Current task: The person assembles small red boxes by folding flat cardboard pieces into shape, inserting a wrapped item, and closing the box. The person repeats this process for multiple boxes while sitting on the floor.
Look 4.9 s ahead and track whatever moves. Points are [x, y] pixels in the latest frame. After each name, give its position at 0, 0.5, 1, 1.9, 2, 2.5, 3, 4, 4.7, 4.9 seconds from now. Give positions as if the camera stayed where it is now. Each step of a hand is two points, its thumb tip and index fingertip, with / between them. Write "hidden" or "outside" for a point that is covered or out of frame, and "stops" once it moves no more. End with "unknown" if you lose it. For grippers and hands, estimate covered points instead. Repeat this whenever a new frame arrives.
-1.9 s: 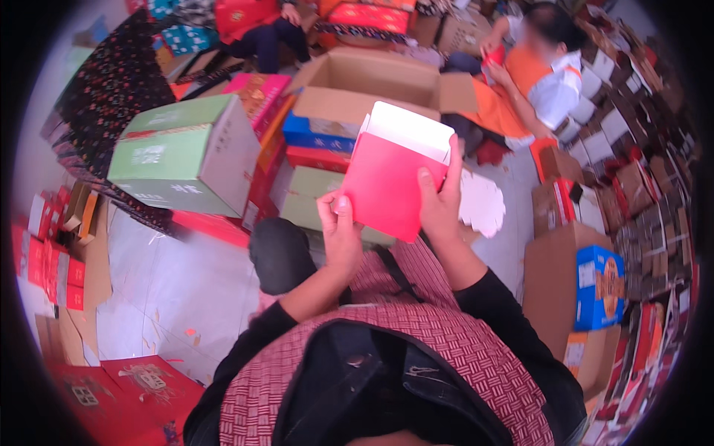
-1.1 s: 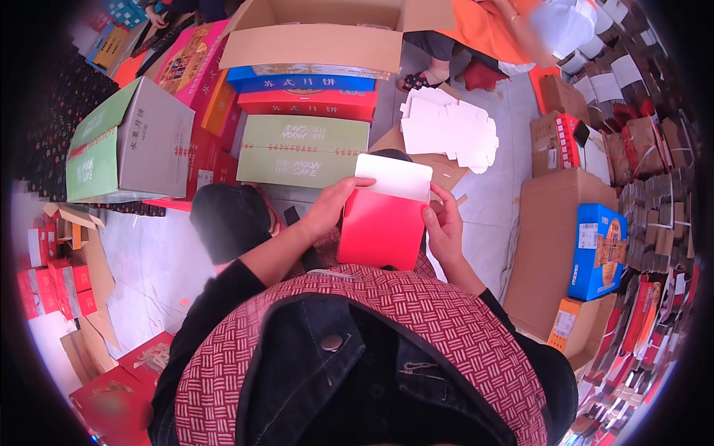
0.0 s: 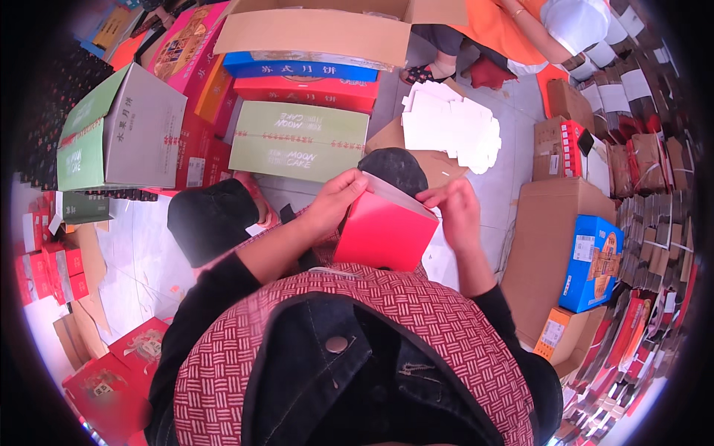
left hand: [360, 178]/[371, 189] [360, 181]/[360, 173] [353, 178]/[364, 175] [371, 209]/[372, 192] [369, 208]/[370, 191] [376, 214]/[374, 195] [386, 223]/[378, 195] [427, 224]/[422, 220] [358, 182]/[378, 200] [368, 194]/[381, 194]
right hand: [437, 193]/[433, 196] [392, 195]/[379, 184] [393, 195]/[375, 178] [391, 193]/[381, 186] [408, 183]/[401, 179] [426, 213]/[430, 209] [423, 211]/[425, 209] [436, 225]/[434, 222] [427, 222]/[424, 224] [425, 222]/[418, 217]

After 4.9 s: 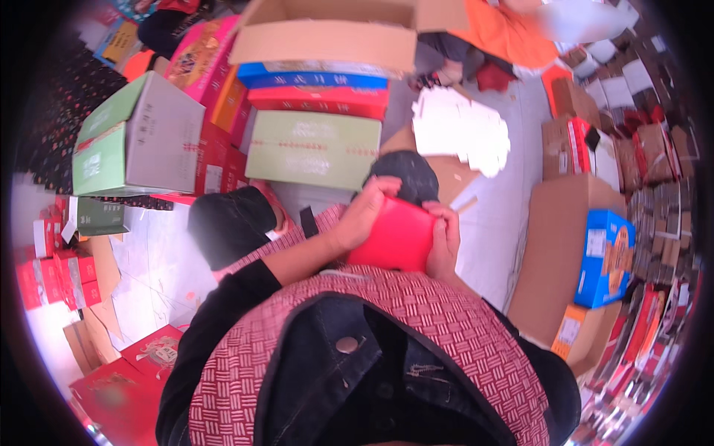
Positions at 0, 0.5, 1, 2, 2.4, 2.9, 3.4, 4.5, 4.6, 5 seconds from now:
small red cardboard box: [395, 235] [378, 207] [332, 166] [312, 157] [319, 146] stops
small red cardboard box: hidden hidden hidden [448, 131] [464, 125] [424, 202] [413, 197] [385, 211] [400, 207] [393, 220]
left hand: [385, 192]/[398, 193] [353, 152]/[366, 160] [292, 171]/[311, 164] [307, 155]/[289, 166] [328, 158]/[318, 137] [404, 237]/[417, 209] [391, 221]/[409, 187] [365, 262]/[373, 252] [379, 261]/[386, 251] [389, 228]/[395, 214]
right hand: [440, 220]/[433, 215] [412, 203]/[402, 168] [341, 192]/[346, 170] [419, 150]/[431, 141] [469, 138]/[469, 139] [443, 248]/[445, 237] [439, 242]/[445, 210] [436, 159]/[446, 136] [422, 158]/[439, 137] [420, 217]/[415, 201]

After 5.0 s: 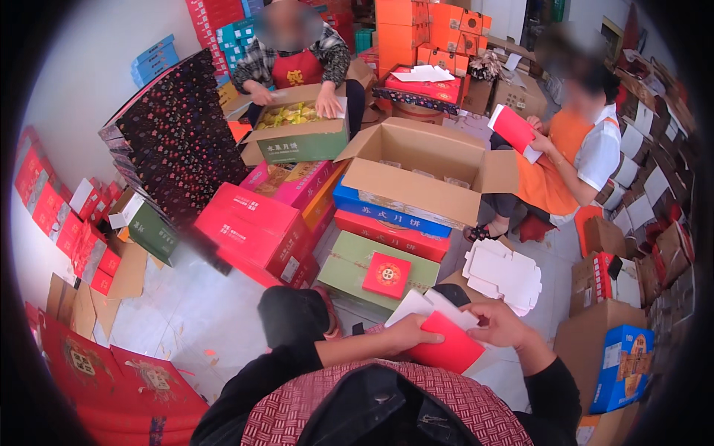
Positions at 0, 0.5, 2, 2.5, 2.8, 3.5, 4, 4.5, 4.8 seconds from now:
small red cardboard box: [443, 337] [448, 344] [442, 342] [441, 343] [441, 343] [440, 344] [457, 311] [460, 318] [461, 329]
left hand: [444, 337]/[448, 330] [446, 335]/[448, 329] [437, 321]/[440, 322] [438, 321]/[441, 321] [438, 321]/[440, 324] [440, 328]/[440, 330] [447, 294]/[430, 276] [456, 290]/[455, 277] [452, 291]/[457, 289]
right hand: [468, 331]/[466, 320] [463, 316]/[449, 314] [461, 322]/[449, 314] [460, 325]/[450, 317] [460, 330]/[449, 316] [462, 350]/[452, 321] [474, 311]/[485, 280] [497, 296]/[497, 283] [500, 302]/[489, 295]

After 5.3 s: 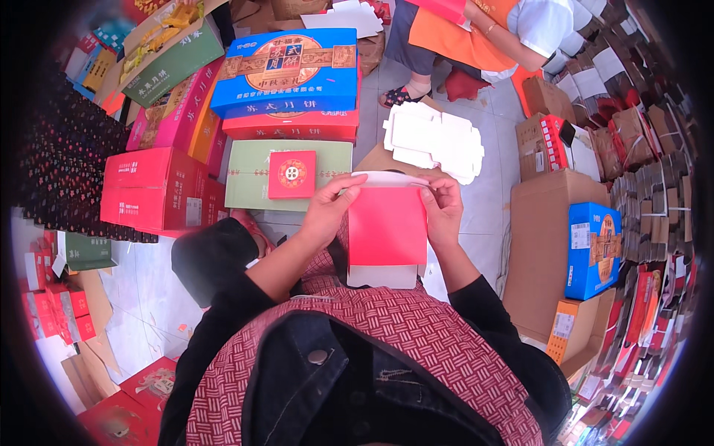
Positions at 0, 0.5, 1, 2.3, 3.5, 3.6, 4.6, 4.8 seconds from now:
small red cardboard box: [387, 225] [388, 235] [387, 232] [384, 235] [388, 238] [388, 238] [348, 198] [324, 206]
left hand: [357, 188]/[363, 180] [363, 197]/[353, 183] [362, 200]/[356, 177] [360, 203]/[358, 192] [384, 212]/[385, 196] [384, 212]/[385, 196] [324, 170]/[317, 167] [289, 193]/[282, 148]
right hand: [424, 188]/[426, 182] [385, 200]/[394, 195] [377, 191]/[366, 183] [407, 193]/[402, 187] [410, 199]/[409, 195] [413, 198]/[411, 195] [367, 185]/[387, 128] [328, 187]/[324, 123]

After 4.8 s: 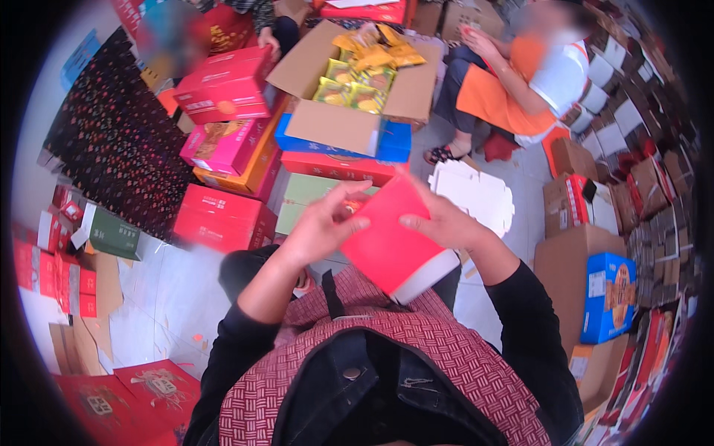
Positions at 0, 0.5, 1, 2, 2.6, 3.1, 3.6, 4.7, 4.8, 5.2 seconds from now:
small red cardboard box: [394, 237] [330, 273] [306, 233] [269, 190] [355, 284] [361, 283] [365, 287] stops
yellow wrapped mooncake: [366, 99] [365, 100] [388, 100] hidden hidden hidden hidden hidden hidden hidden
left hand: [367, 223]/[365, 185] [293, 251]/[298, 244] [265, 236]/[269, 233] [215, 220]/[220, 208] [318, 272]/[320, 255] [330, 251]/[340, 249] [335, 258]/[339, 254] [339, 260]/[337, 241] [341, 261]/[340, 242] [351, 268]/[346, 258]
right hand: [400, 223]/[400, 170] [358, 117]/[361, 106] [374, 104]/[366, 90] [338, 147]/[340, 95] [383, 272]/[382, 246] [395, 246]/[395, 251] [369, 253]/[358, 245] stops

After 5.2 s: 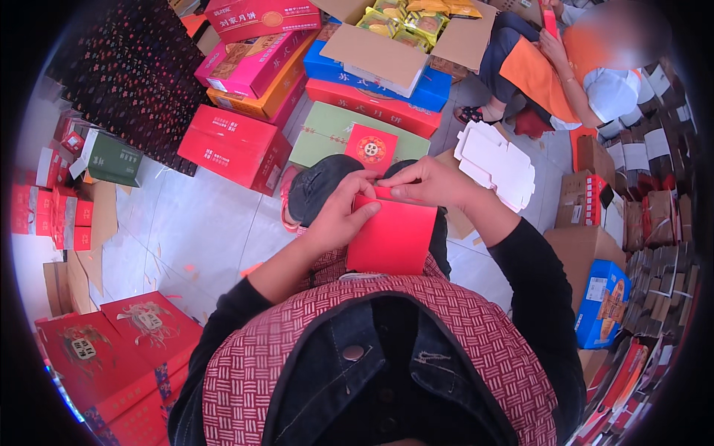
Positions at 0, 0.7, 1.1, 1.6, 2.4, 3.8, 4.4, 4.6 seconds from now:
left hand: [377, 209]/[373, 197] [374, 203]/[373, 190] [380, 204]/[376, 191] [390, 211]/[393, 197] [396, 213]/[392, 197] [393, 217]/[390, 192] [390, 213]/[390, 184] [379, 208]/[380, 202]
right hand: [395, 194]/[383, 184] [419, 183]/[408, 181] [426, 188]/[422, 181] [435, 193]/[431, 187] [434, 193]/[435, 199] [428, 219]/[430, 211] [426, 224]/[428, 217] [423, 221]/[420, 202]

